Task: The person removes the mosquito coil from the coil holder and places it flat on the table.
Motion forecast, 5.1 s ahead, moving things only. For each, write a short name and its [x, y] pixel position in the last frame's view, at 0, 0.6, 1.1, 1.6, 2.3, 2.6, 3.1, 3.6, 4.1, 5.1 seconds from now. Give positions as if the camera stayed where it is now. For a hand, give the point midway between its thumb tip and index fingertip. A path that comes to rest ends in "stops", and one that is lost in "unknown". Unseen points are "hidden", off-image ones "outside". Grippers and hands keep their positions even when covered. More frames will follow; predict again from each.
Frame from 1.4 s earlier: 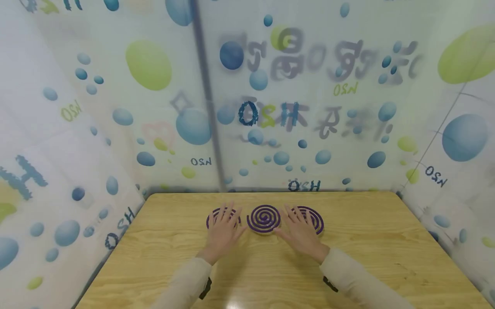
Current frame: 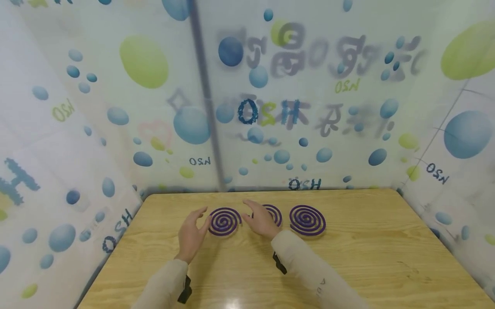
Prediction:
right hand: [238, 207] [235, 209] [232, 210] [232, 210] [232, 215] [230, 216] [230, 218] [228, 219] [227, 219] [225, 216]

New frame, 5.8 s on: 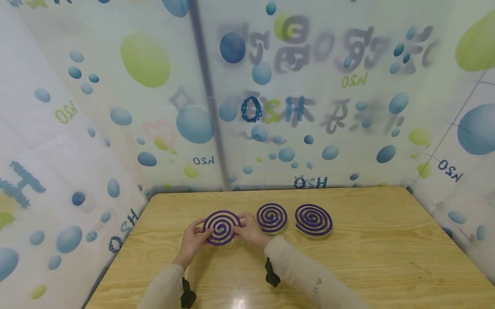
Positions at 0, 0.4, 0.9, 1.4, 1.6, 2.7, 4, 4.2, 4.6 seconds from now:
purple spiral mosquito coil: [222, 227] [222, 236] [220, 247] [218, 255] [217, 255] [217, 258] stops
left hand: [206, 224] [203, 232] [201, 242] [199, 248] [199, 248] [198, 252] [198, 253] [197, 251] [197, 248]
right hand: [230, 224] [231, 232] [230, 243] [229, 251] stops

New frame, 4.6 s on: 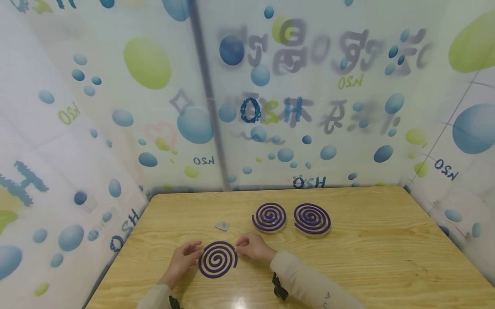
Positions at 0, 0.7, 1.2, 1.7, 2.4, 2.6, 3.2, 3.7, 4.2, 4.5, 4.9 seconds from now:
left hand: [197, 247] [207, 240] [224, 230] [242, 223] [249, 218] stops
right hand: [233, 250] [243, 242] [263, 231] [281, 206] [280, 200] [280, 201] [276, 205] [274, 209] [273, 211] stops

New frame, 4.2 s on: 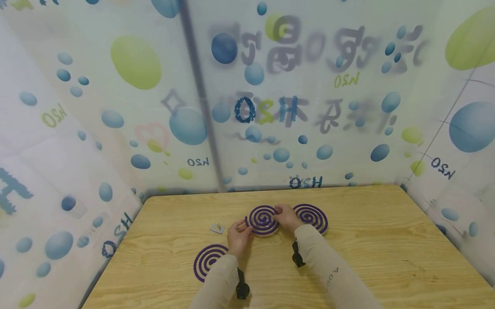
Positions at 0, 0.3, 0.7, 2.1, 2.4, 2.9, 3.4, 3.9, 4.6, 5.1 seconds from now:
purple spiral mosquito coil: [263, 220] [262, 221] [262, 220] [261, 217] [261, 216] [262, 215] [264, 224] [265, 235] [266, 247] [267, 250]
left hand: [245, 225] [244, 224] [243, 224] [242, 220] [242, 219] [241, 216] [242, 223] [243, 232] [244, 243] [246, 245]
right hand: [270, 212] [268, 213] [267, 214] [268, 212] [268, 210] [271, 209] [275, 217] [277, 229] [277, 242] [279, 245]

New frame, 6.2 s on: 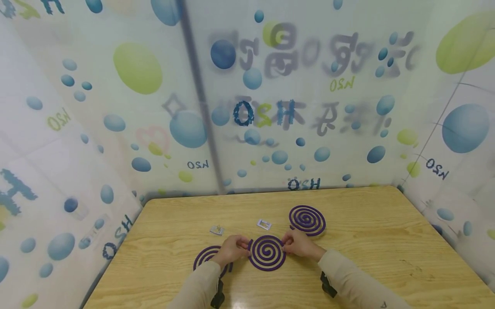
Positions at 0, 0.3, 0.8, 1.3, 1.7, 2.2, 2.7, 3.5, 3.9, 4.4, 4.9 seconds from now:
left hand: [246, 250] [246, 251] [246, 251] [246, 252] [246, 253] [247, 251] [246, 244] [266, 222] [280, 218] [285, 221] [287, 220]
right hand: [278, 248] [278, 248] [279, 249] [279, 249] [279, 250] [279, 249] [282, 248] [295, 227] [304, 214] [313, 207] [316, 210]

